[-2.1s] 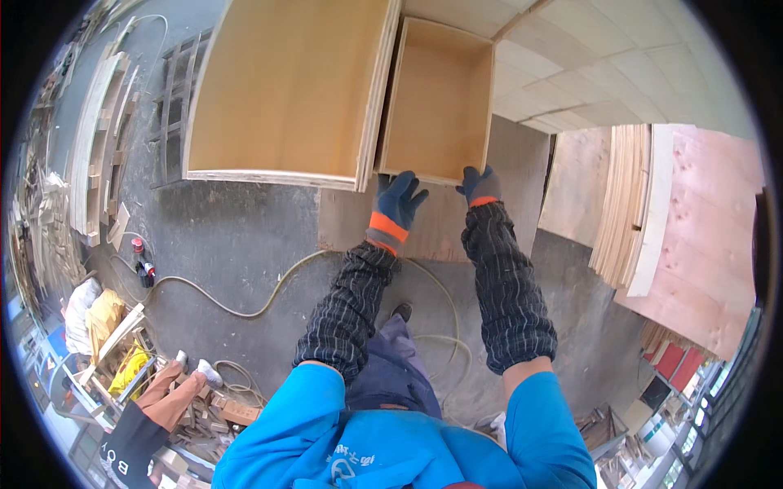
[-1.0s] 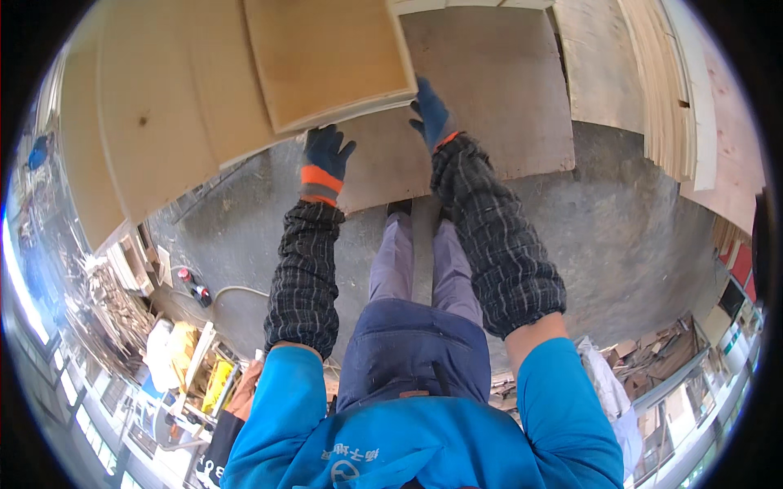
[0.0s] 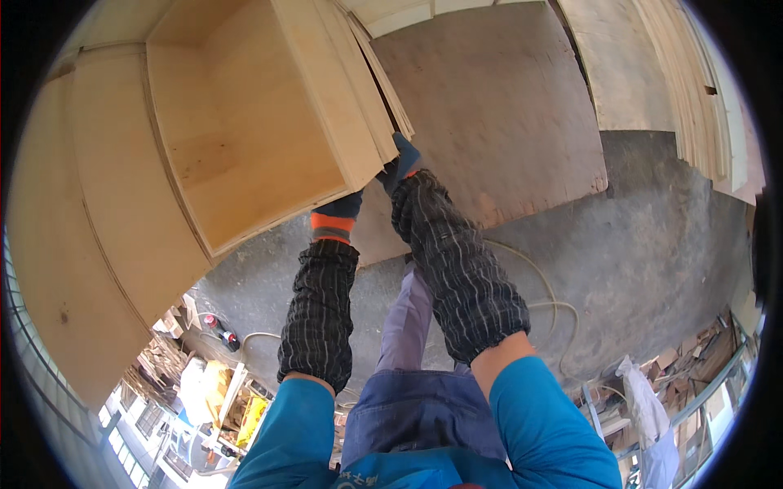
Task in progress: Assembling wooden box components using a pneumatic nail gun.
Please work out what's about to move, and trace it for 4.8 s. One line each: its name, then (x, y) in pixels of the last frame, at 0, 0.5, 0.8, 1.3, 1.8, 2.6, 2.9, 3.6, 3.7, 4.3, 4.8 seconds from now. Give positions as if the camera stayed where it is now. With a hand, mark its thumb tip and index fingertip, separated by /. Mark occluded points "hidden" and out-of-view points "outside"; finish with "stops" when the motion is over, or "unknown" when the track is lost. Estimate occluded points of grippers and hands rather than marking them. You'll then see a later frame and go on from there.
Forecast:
open plywood box: (251, 126) (229, 122) (238, 113) (254, 123) (242, 90) (66, 206) (81, 265) (81, 265) (81, 265) hidden hidden
left hand: (350, 178)/(347, 163) (342, 177)/(337, 164) (342, 169)/(339, 155) (361, 173)/(350, 157) (342, 223)/(345, 209) (259, 213)/(278, 191) (297, 301)/(306, 280) (458, 427)/(455, 417) (451, 426)/(446, 416) (436, 446)/(438, 437) (431, 471)/(433, 462)
right hand: (396, 132)/(386, 138) (390, 134)/(380, 135) (398, 128)/(388, 130) (397, 130)/(392, 127) (445, 120)/(442, 119) (371, 101)/(358, 45) (386, 106)/(412, 49) (517, 324)/(518, 289) (520, 329)/(519, 294) (477, 409)/(478, 386) (395, 384)/(385, 372)

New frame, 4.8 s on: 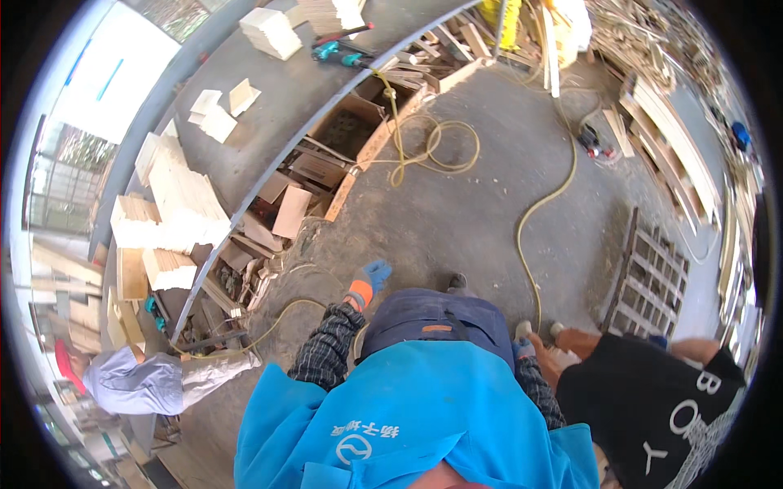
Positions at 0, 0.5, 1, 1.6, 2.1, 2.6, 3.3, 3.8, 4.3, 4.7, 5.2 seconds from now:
long plywood panel with a knot: hidden (187, 189) (187, 189) (187, 189) (187, 189) (187, 184) (182, 185) (203, 133) (219, 103) (220, 94) (224, 108)
small plywood end panel: hidden (252, 95) (252, 95) (252, 95) (252, 95) (252, 95) (258, 97) (269, 96) (285, 73) (287, 68) (283, 128)
left hand: (397, 268)/(395, 265) (366, 267)/(365, 268) (284, 177)/(279, 178) (204, 191)/(178, 206) (200, 183)/(175, 193) (202, 189)/(178, 196) (194, 192)/(170, 198) (198, 125)/(214, 146) (208, 106)/(231, 100) (211, 94)/(230, 91) (238, 102)/(224, 118)
right hand: (517, 347)/(524, 341) (519, 270)/(525, 267) (484, 230)/(491, 224) (378, 116)/(379, 116) (368, 111)/(374, 110) (254, 90)/(264, 86) (262, 97)/(274, 89) (278, 98)/(288, 96) (299, 66)/(293, 62) (304, 61)/(294, 57) (291, 122)/(286, 124)

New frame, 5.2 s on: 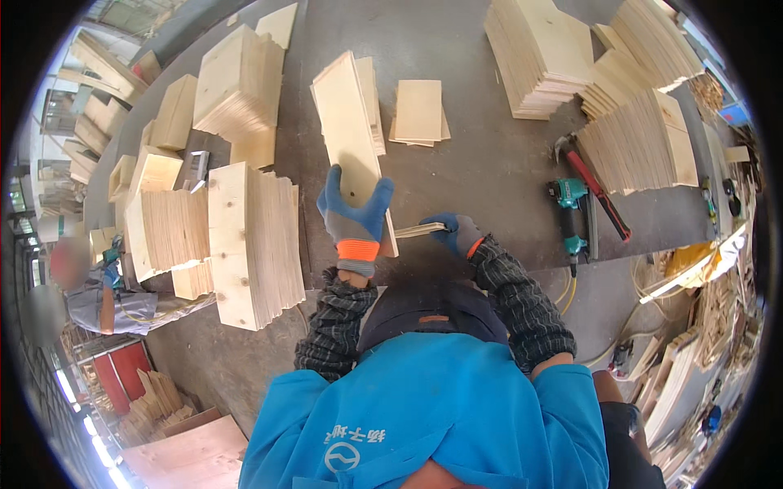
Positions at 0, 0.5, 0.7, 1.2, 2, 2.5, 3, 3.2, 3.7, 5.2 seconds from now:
long plywood panel with a knot: (351, 141) (360, 150) (366, 148) (368, 150) (387, 169) (378, 167) (381, 163) (381, 163) (384, 169) (394, 171)
small plywood end panel: (420, 229) (414, 234) (412, 231) (415, 221) (460, 215) (461, 216) hidden hidden hidden hidden
left hand: (388, 182)/(341, 167) (395, 177)/(346, 165) (382, 199)/(344, 186) (384, 181)/(380, 171) (371, 171)/(373, 159) (394, 235)/(368, 202) (403, 244)/(392, 217) (405, 244)/(395, 218) (407, 246)/(395, 225) (404, 246)/(396, 235)
right hand: (436, 232)/(428, 223) (426, 235)/(420, 229) (429, 233)/(424, 218) (441, 235)/(437, 219) (451, 217)/(446, 209) (460, 221)/(458, 198) (458, 226)/(442, 201) (461, 223)/(443, 203) (457, 224)/(444, 210) (562, 211)/(586, 189)

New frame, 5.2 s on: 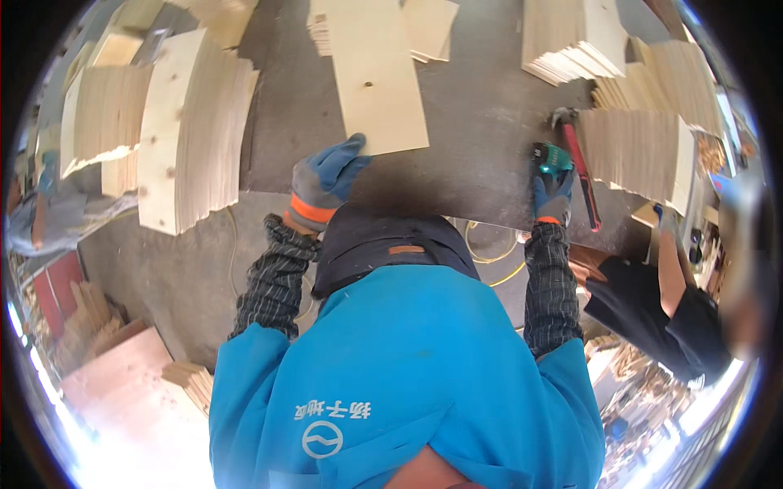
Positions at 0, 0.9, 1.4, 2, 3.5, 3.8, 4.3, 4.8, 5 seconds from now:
long plywood panel with a knot: (378, 71) (379, 82) (376, 82) (375, 79) (376, 77) (377, 76) (365, 61) (444, 92) (462, 183)
small plywood end panel: hidden hidden hidden hidden hidden hidden (346, 152) (400, 135) (420, 129)
teal pneumatic nail gun: (552, 174) (500, 185) (485, 179) (450, 179) (465, 180) (470, 176) (537, 188) (532, 184) hidden
left hand: (365, 158)/(359, 143) (372, 160)/(364, 145) (374, 161)/(367, 144) (374, 161)/(367, 145) (373, 161)/(368, 142) (374, 161)/(368, 143) (340, 135)/(319, 106) (382, 130)/(390, 101) (406, 153)/(433, 133)
right hand: (540, 175)/(572, 165) (484, 233)/(481, 223) (466, 221)/(463, 204) (435, 231)/(428, 205) (447, 228)/(442, 196) (456, 223)/(452, 189) (521, 208)/(526, 193) (550, 173)/(556, 160) (605, 207)/(561, 168)

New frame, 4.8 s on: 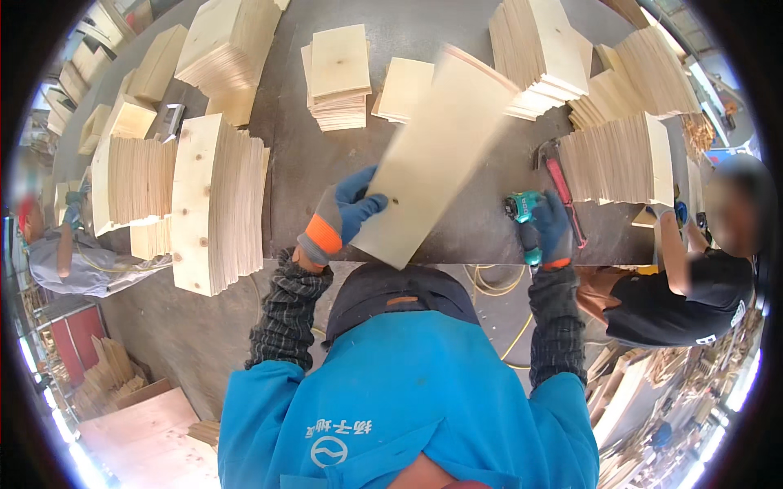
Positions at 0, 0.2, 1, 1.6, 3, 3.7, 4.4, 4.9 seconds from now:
long plywood panel with a knot: (434, 156) (459, 233) (532, 243) (522, 217) (483, 126) (469, 133) (471, 144) (469, 153)
small plywood end panel: (404, 198) (421, 190) (481, 167) (477, 139) (442, 75) (440, 79) hidden hidden
small plywood end panel: (405, 89) (405, 89) (416, 83) (420, 137) (438, 223) (450, 210) (456, 215) (456, 217)
left hand: (388, 196)/(392, 169) (410, 214)/(431, 193) (438, 112)/(402, 79) (420, 163)/(402, 141) (420, 225)/(418, 212) (438, 213)/(434, 204) (435, 220)/(430, 189) (434, 217)/(434, 201)
right hand: (541, 208)/(547, 195) (590, 228)/(547, 202) (549, 327)/(545, 313) (531, 300)/(529, 281) (507, 193)/(498, 190) (479, 208)/(495, 195) (487, 228)/(491, 200) (491, 231)/(487, 207)

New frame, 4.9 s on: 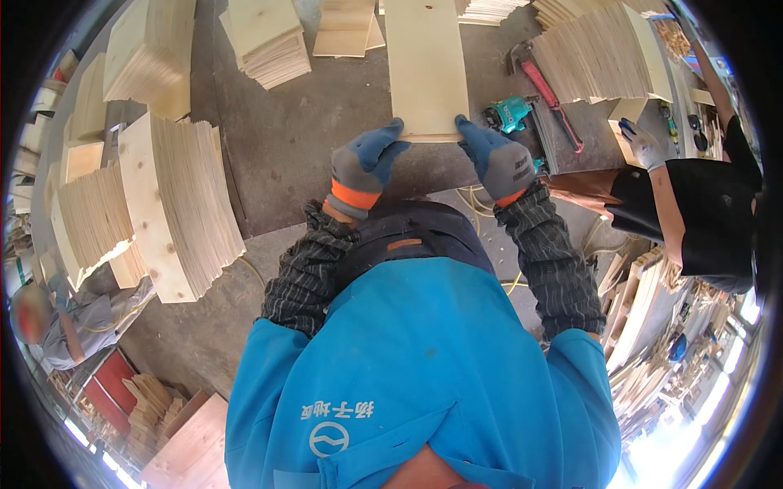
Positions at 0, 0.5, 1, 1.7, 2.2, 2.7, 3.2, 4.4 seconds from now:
long plywood panel with a knot: (427, 64) (428, 67) (428, 61) (425, 63) (427, 73) (431, 79) stops
teal pneumatic nail gun: (516, 128) (516, 128) (516, 128) (518, 127) (533, 132) (532, 188) (516, 182) (524, 185)
left hand: (405, 145)/(401, 127) (407, 149)/(404, 135) (416, 160)/(409, 129) (423, 151)/(421, 127) (422, 152)/(423, 127) (431, 152)/(429, 128) (433, 151)/(432, 128) (414, 154)/(405, 124)
right hand: (476, 147)/(464, 120) (479, 152)/(464, 126) (477, 154)/(464, 130) (513, 144)/(539, 122) (528, 160)/(533, 143) (521, 234)/(512, 223) (510, 224)/(500, 218) (518, 228)/(505, 207)

